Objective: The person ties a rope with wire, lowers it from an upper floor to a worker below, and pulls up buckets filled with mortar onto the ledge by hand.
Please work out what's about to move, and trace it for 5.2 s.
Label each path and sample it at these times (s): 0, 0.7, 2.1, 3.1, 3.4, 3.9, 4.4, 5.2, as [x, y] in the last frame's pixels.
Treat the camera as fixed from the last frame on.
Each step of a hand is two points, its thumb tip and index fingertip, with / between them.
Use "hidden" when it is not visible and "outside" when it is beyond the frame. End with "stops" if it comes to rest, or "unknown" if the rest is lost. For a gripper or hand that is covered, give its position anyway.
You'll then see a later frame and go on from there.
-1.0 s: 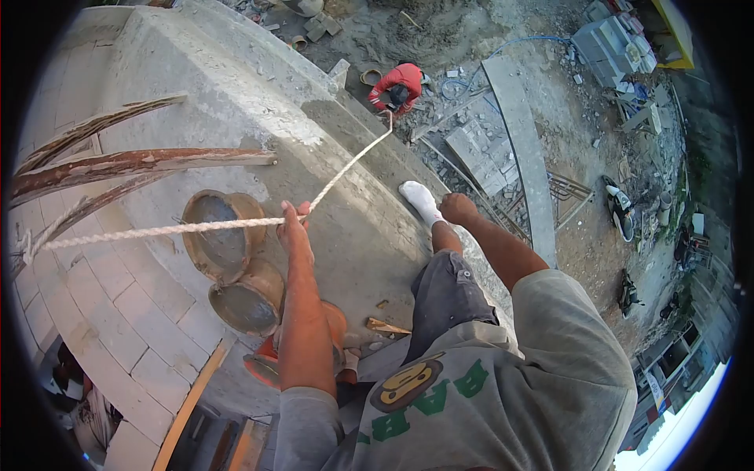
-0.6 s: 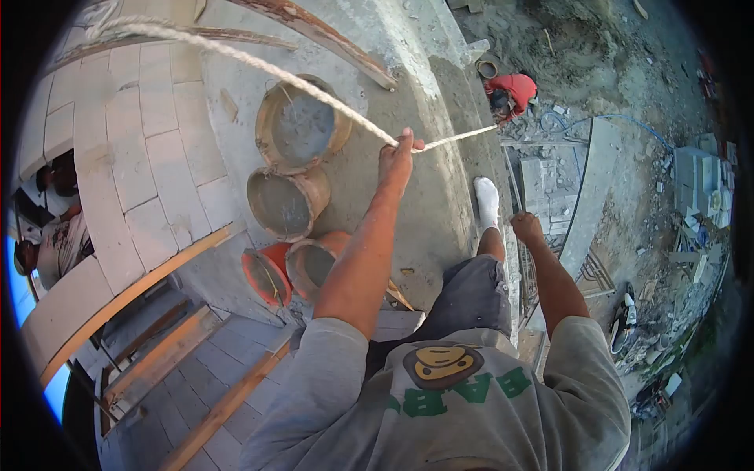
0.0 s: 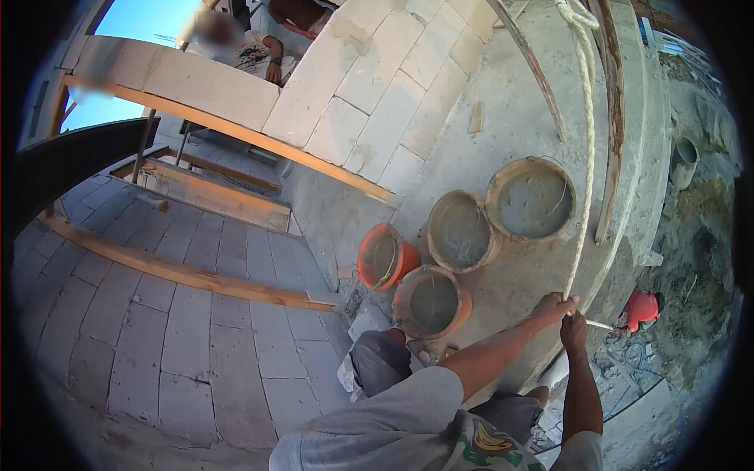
white rope: [570, 283] [575, 276] [615, 345] [608, 364] [575, 340] [567, 330] [605, 324] [665, 48]
orange bucket of mortar: hidden hidden [698, 328] [653, 464] [658, 347] [661, 323] [676, 350] hidden
left hand: [577, 298]/[568, 314] [570, 283]/[562, 303] [613, 309]/[607, 337] [607, 315]/[594, 323] [570, 317]/[557, 329] [574, 299]/[576, 321] [601, 334]/[610, 315] unknown
right hand: [564, 316]/[567, 312] [567, 321]/[573, 318] [597, 345]/[607, 345] [610, 361]/[641, 358] [586, 357]/[597, 358] [634, 338]/[621, 341] [673, 368]/[648, 374] unknown

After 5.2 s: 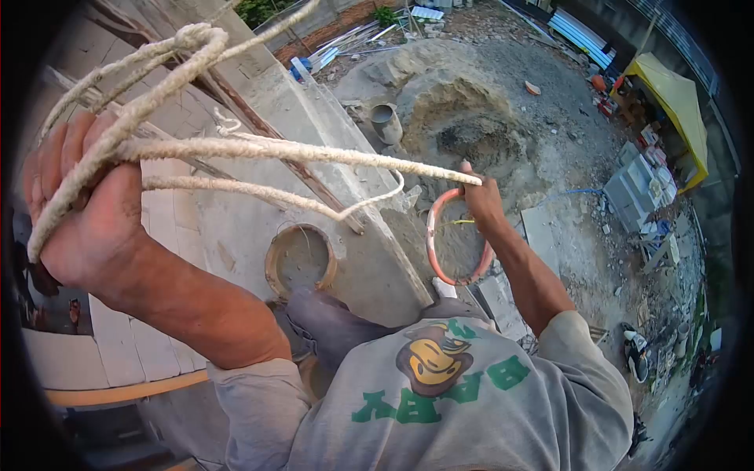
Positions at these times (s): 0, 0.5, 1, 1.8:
white rope: [224, 148] [201, 382] [234, 338] [372, 207]
orange bucket of mortar: [458, 237] [288, 316] [283, 293] [338, 212]
left hand: [36, 171]/[44, 196] [93, 395]/[106, 393] [171, 330]/[196, 317] [330, 178]/[316, 148]
right hand: [463, 162]/[461, 192] [297, 243]/[325, 265] [294, 254]/[314, 258] [423, 171]/[430, 172]

